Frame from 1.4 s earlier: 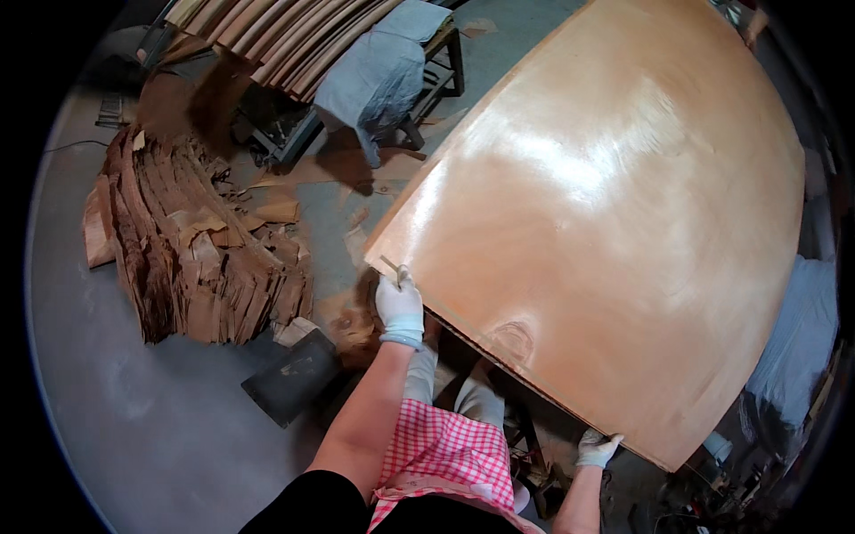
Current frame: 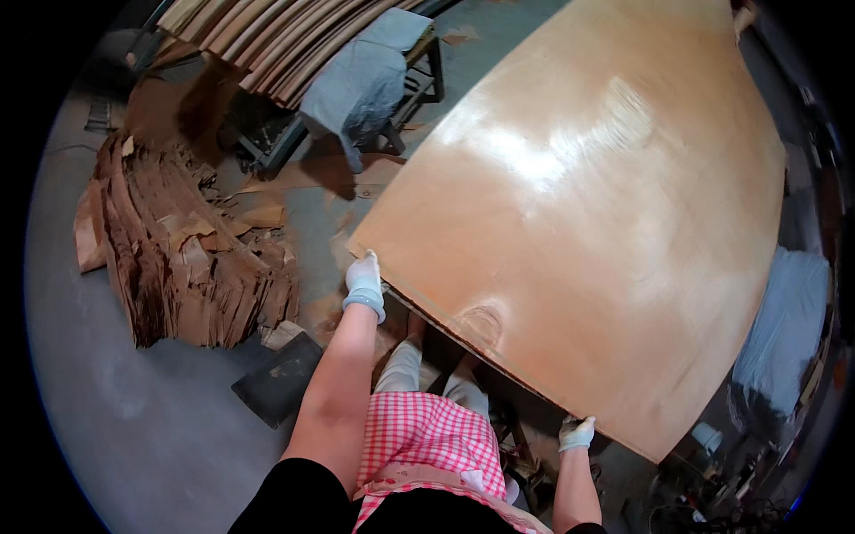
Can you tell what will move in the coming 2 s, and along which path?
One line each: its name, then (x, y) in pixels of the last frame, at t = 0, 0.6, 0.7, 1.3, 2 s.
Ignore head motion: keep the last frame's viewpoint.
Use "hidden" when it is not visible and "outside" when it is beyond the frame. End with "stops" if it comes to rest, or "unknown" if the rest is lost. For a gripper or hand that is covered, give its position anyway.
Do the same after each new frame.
large glossy wood veneer sheet: (588, 214) (582, 216) (582, 215) (582, 212) (586, 232)

